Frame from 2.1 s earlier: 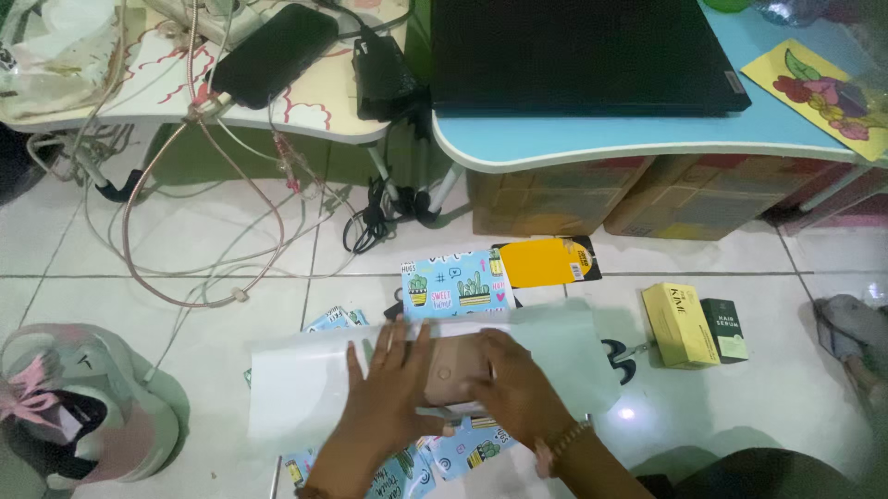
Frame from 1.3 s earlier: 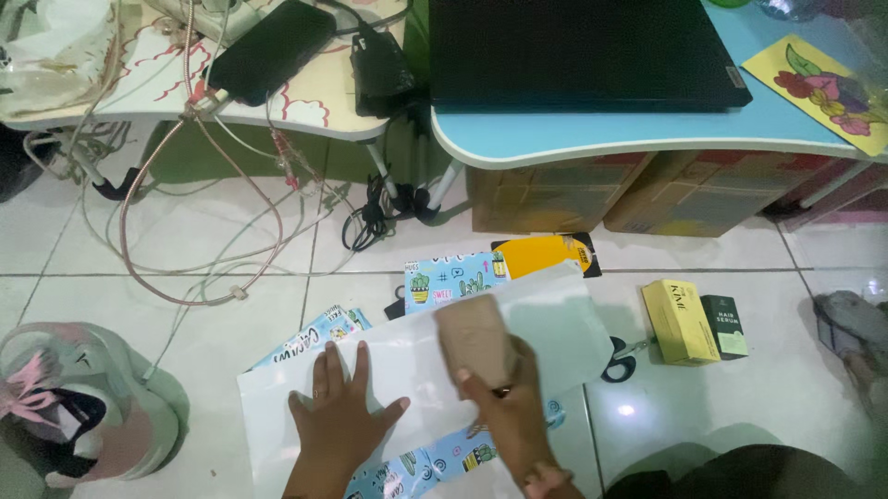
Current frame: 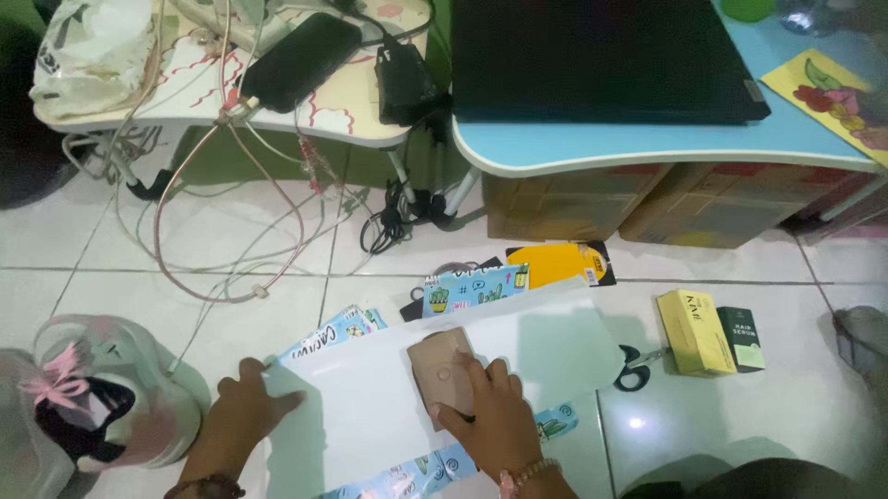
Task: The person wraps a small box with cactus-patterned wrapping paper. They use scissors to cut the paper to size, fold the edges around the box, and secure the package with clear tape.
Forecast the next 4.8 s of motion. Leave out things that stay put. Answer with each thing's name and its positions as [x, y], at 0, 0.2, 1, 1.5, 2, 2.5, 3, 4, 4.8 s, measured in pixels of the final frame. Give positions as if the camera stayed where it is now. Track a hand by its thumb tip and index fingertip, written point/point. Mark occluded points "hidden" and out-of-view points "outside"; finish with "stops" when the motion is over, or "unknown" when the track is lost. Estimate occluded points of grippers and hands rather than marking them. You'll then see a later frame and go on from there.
small brown box: [443, 374] [443, 373] hidden hidden hidden hidden [455, 361] [425, 383] hidden
cactus wrapping paper sheet with white back: [402, 398] [402, 396] [482, 357] [490, 355] [494, 356] [494, 355] [503, 356] [497, 362] [495, 355]
left hand: [297, 391]/[253, 376] [294, 391]/[277, 395] [433, 369]/[430, 359] [450, 403]/[443, 364] [465, 400]/[453, 352] [470, 397]/[463, 345] [343, 344]/[363, 329] [344, 365]/[338, 373] [412, 368]/[405, 346]
right hand: [435, 413]/[459, 355] [437, 411]/[461, 352] [452, 422]/[469, 359] [477, 427]/[471, 407] [516, 374]/[512, 374] [540, 368]/[552, 361] [428, 421]/[422, 388] [403, 439]/[421, 362] [445, 388]/[451, 388]

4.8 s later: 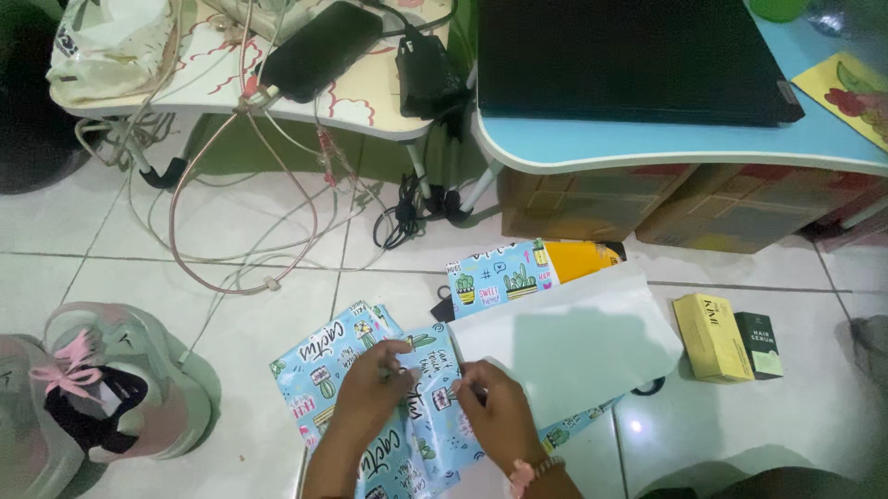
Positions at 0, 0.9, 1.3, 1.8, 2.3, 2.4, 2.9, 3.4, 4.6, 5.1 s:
cactus wrapping paper sheet with white back: [506, 358] [497, 341] [499, 339] [500, 341] [505, 340] [505, 338] [500, 349] stops
black-handled scissors: [649, 385] [649, 385] [649, 385] [649, 385] [649, 385] [649, 385] [649, 385] [649, 385] [651, 367] [643, 406]
left hand: [424, 369]/[416, 347] [444, 390]/[398, 346] [454, 402]/[447, 364] [458, 397]/[445, 355] [453, 414]/[446, 367] [452, 411]/[447, 367] [449, 419]/[445, 373] [454, 413]/[448, 368] [452, 411]/[450, 362] [458, 407]/[445, 362]
right hand: [456, 390]/[461, 390] [454, 383]/[464, 375] [453, 382]/[457, 371] [461, 400]/[457, 372] [464, 390]/[461, 376] [462, 388]/[459, 375] [533, 369]/[532, 362] [598, 395]/[596, 379] [636, 379]/[643, 350] [648, 420]/[649, 393]

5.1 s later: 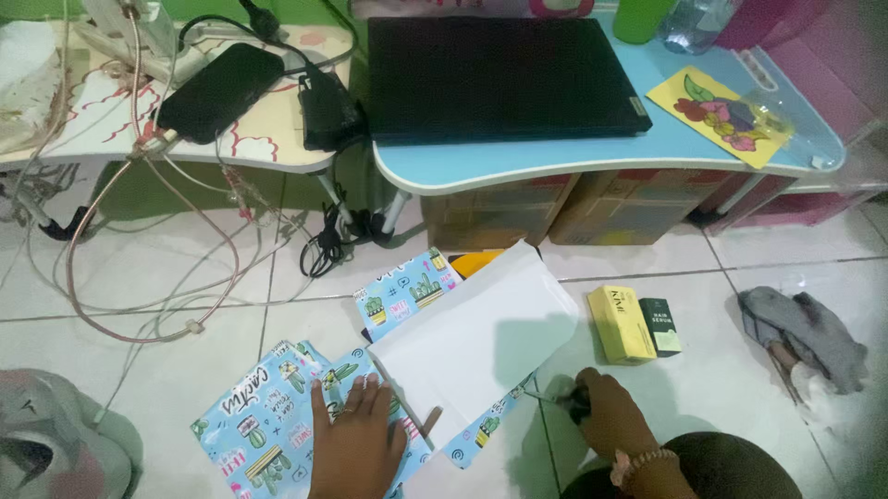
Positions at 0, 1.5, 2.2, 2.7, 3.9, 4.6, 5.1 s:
cactus wrapping paper sheet with white back: [437, 360] [430, 351] [430, 347] [423, 348] [430, 331] [426, 346] [422, 343]
black-handled scissors: [566, 401] [488, 460] [480, 427] [461, 388] [418, 368] [519, 267] [464, 354]
left hand: [398, 426]/[384, 383] [400, 400]/[368, 371] [396, 395]/[368, 367] [397, 392]/[369, 360] [406, 385]/[382, 372] [425, 411]/[381, 374] [427, 410]/[380, 373]
right hand: [582, 414]/[581, 388] [473, 467]/[483, 468] [472, 455]/[470, 438] [454, 397]/[452, 392] [409, 381]/[411, 365] [502, 274]/[516, 261] [455, 364]/[461, 351]

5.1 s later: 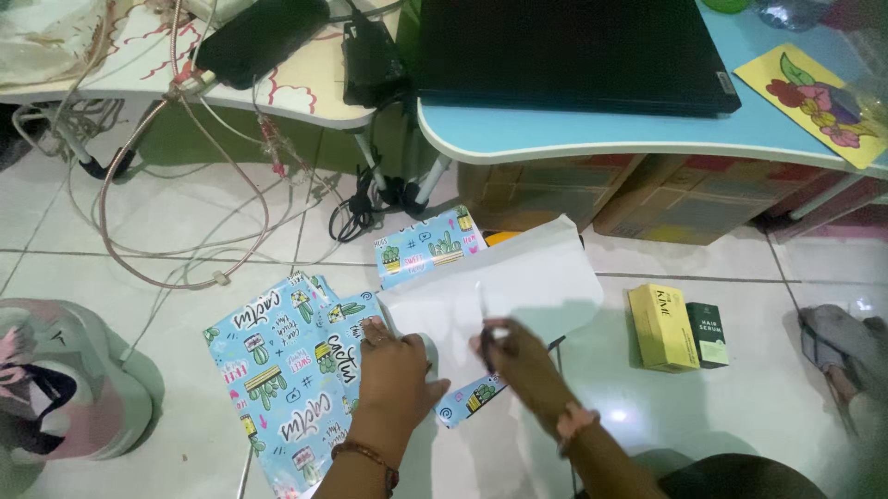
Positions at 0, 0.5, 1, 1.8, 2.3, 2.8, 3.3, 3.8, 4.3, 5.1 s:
black-handled scissors: [487, 333] [488, 350] [497, 419] [486, 403] [492, 399] [494, 400] [491, 395] [491, 395] [492, 396] [485, 390]
left hand: [443, 386]/[399, 343] [444, 396]/[398, 338] [447, 387]/[400, 343] [448, 376]/[401, 344] [459, 364]/[408, 337] [456, 366]/[407, 336] [457, 371]/[406, 337] [455, 370]/[404, 335] [452, 374]/[404, 337] [446, 380]/[400, 343]
right hand: [477, 343]/[484, 331] [483, 361]/[479, 351] [495, 425]/[492, 428] [478, 409]/[481, 415] [481, 405]/[485, 415] [487, 411]/[489, 417] [486, 401]/[488, 411] [486, 402]/[488, 409] [493, 398]/[494, 412] [478, 399]/[489, 402]

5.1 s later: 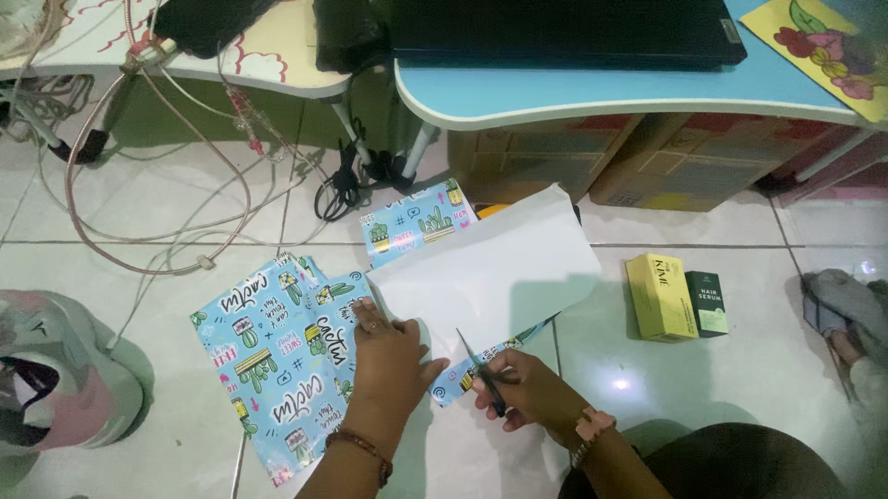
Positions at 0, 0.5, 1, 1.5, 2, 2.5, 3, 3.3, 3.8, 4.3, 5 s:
black-handled scissors: [481, 371] [477, 364] [488, 380] [492, 389] [485, 383] [474, 373] [469, 366] [469, 367] [469, 361] [469, 359] [466, 349]
left hand: [442, 362]/[393, 326] [443, 362]/[395, 325] [440, 369]/[396, 328] [438, 396]/[390, 334] [437, 384]/[387, 337] stops
right hand: [474, 381]/[486, 383] [476, 371]/[485, 372] [494, 382]/[498, 394] [499, 396]/[499, 397] [521, 399]/[475, 384] [465, 381]/[480, 388] [459, 376]/[471, 380] [459, 379]/[473, 379] [458, 370]/[472, 376] [458, 369]/[472, 373] [459, 360]/[473, 363]

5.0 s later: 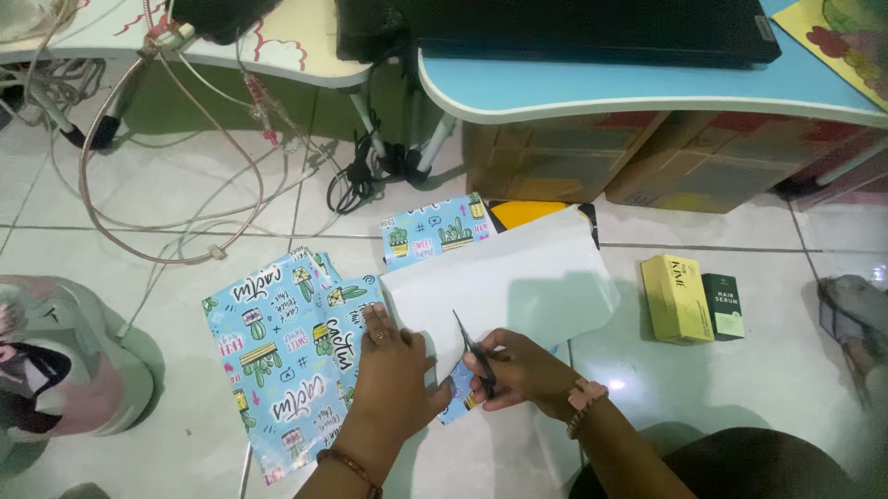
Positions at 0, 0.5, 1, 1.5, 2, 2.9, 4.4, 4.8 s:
black-handled scissors: [475, 351] [472, 347] [472, 346] [468, 339] [468, 332] [466, 331] [463, 317] [459, 311]
right hand: [468, 361]/[481, 365] [463, 368]/[475, 359] [465, 356]/[475, 357] [471, 371]/[474, 350] [459, 343]/[469, 345] [451, 337]/[466, 340] [452, 324]/[466, 326] [447, 316]/[461, 323]

